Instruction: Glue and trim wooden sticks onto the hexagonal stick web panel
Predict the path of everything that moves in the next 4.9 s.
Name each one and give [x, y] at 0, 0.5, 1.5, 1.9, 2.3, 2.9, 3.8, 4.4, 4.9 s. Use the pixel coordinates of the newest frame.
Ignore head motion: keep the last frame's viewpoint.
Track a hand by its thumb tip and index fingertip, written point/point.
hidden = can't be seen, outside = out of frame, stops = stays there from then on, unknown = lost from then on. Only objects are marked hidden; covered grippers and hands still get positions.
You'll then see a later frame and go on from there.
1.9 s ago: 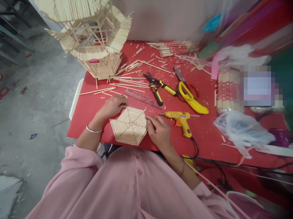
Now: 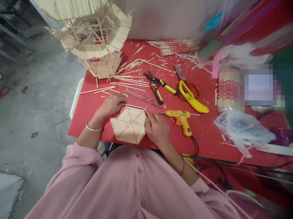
black and yellow snips: [157, 84] [157, 84] [157, 84] [157, 84] [157, 84] [160, 80] [148, 104] [142, 102] [141, 103]
thin wooden stick: [135, 107] [117, 105] [115, 104] [117, 104] [119, 102] [125, 109] [125, 111] stops
left hand: [123, 102]/[125, 106] [108, 109]/[110, 112] [106, 112]/[109, 112] [108, 112]/[111, 113] [110, 110]/[114, 110] [115, 114]/[119, 115] [114, 117]/[118, 117] stops
right hand: [147, 119]/[145, 111] [148, 128]/[143, 124] [169, 101]/[168, 96] [178, 91]/[180, 85] [152, 97]/[164, 84] [155, 88]/[160, 86] [150, 118]/[138, 105] [143, 114]/[134, 104] [142, 114]/[133, 104]

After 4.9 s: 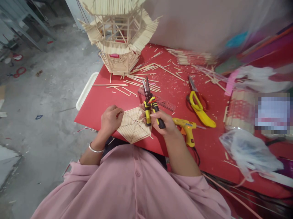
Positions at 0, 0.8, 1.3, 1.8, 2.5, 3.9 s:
black and yellow snips: [151, 103] [151, 103] [145, 122] [146, 122] [149, 123] [166, 103]
thin wooden stick: [131, 109] [131, 109] [134, 95] [151, 99] [156, 104] [137, 86]
left hand: [121, 112]/[123, 114] [121, 112]/[122, 113] [124, 103]/[123, 104] [135, 107]/[136, 109] [140, 110]/[137, 118] [139, 90]/[138, 89]
right hand: [150, 114]/[142, 104] [150, 116]/[143, 106] [142, 139]/[143, 118] [142, 137]/[142, 118] [145, 139]/[145, 119] [165, 112]/[153, 108]

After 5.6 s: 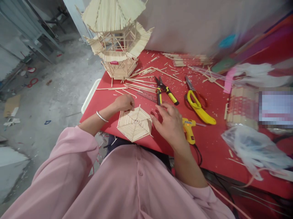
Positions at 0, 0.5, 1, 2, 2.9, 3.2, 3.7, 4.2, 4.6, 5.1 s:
yellow hot glue gun: [188, 126] [183, 123] [186, 117] [135, 103] stops
left hand: [132, 109]/[132, 111] [133, 109]/[131, 110] [132, 101]/[130, 103] [128, 105]/[125, 106] [127, 105]/[126, 106] stops
right hand: [153, 114]/[154, 106] [183, 131]/[187, 125] [186, 129]/[186, 124] [143, 111]/[147, 104] stops

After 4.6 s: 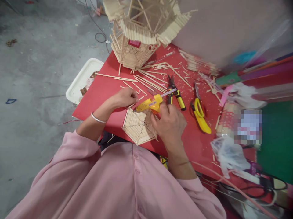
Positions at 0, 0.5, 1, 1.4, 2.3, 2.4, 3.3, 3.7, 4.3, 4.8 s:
yellow hot glue gun: [152, 104] [151, 104] [151, 104] [151, 104] [152, 104] [152, 104] [155, 105] [155, 105] [168, 104] [171, 104]
thin wooden stick: [141, 99] [140, 99] [140, 99] [140, 98] [141, 99] [141, 99] [143, 103] [143, 103] [144, 105] [141, 109]
left hand: [133, 103]/[135, 104] [133, 103]/[135, 104] [133, 103]/[135, 104] [133, 103]/[135, 104] [132, 103]/[134, 104] [132, 103]/[134, 104] [137, 104]/[138, 106] [137, 104]/[139, 107] [139, 106]/[139, 108] [139, 107]/[140, 109]
right hand: [153, 112]/[158, 104] [153, 112]/[158, 103] [152, 111]/[158, 103] [152, 112]/[158, 103] [154, 112]/[158, 104] [154, 112]/[158, 104] [157, 113]/[160, 104] [157, 113]/[160, 104] [167, 112]/[172, 105] [170, 113]/[175, 106]

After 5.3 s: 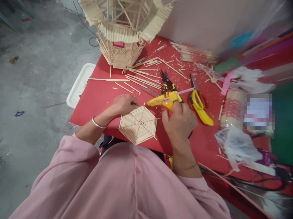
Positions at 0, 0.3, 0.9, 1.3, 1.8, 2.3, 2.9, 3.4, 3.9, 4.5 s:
yellow hot glue gun: [166, 100] [167, 101] [165, 101] [167, 102] [182, 116] [194, 131] [209, 140] stops
left hand: [134, 106]/[138, 108] [135, 106]/[140, 107] [135, 106]/[140, 109] [135, 106]/[134, 109] [135, 108]/[135, 111] [134, 108]/[137, 109] [133, 108]/[136, 110] [134, 109]/[136, 111] [123, 104]/[123, 105] [124, 95]/[128, 97]
right hand: [166, 109]/[171, 102] [166, 109]/[172, 102] [165, 109]/[171, 102] [164, 109]/[172, 103] [165, 119]/[176, 112] [178, 131]/[182, 127] [170, 136]/[173, 128] [148, 138]/[147, 130] [145, 142]/[153, 128] [171, 113]/[167, 107]

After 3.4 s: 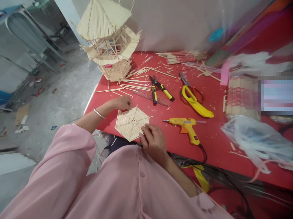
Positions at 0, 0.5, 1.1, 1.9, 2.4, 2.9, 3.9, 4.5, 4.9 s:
thin wooden stick: hidden [126, 93] [126, 93] [126, 93] [130, 94] [131, 96] [130, 98] [130, 104] [130, 101]
left hand: [128, 109]/[130, 112] [119, 107]/[119, 108] [116, 99]/[118, 100] [118, 93]/[122, 91] [129, 89]/[131, 92] [132, 93]/[131, 94] [123, 100]/[125, 101] [122, 105]/[122, 108] [121, 104]/[122, 106]
right hand: [141, 134]/[140, 127] [140, 138]/[146, 124] [153, 107]/[153, 104] [141, 101]/[137, 98] [158, 109]/[156, 105] [194, 127]/[189, 123] [150, 98]/[162, 87] [136, 103]/[133, 102] [137, 99]/[135, 101]

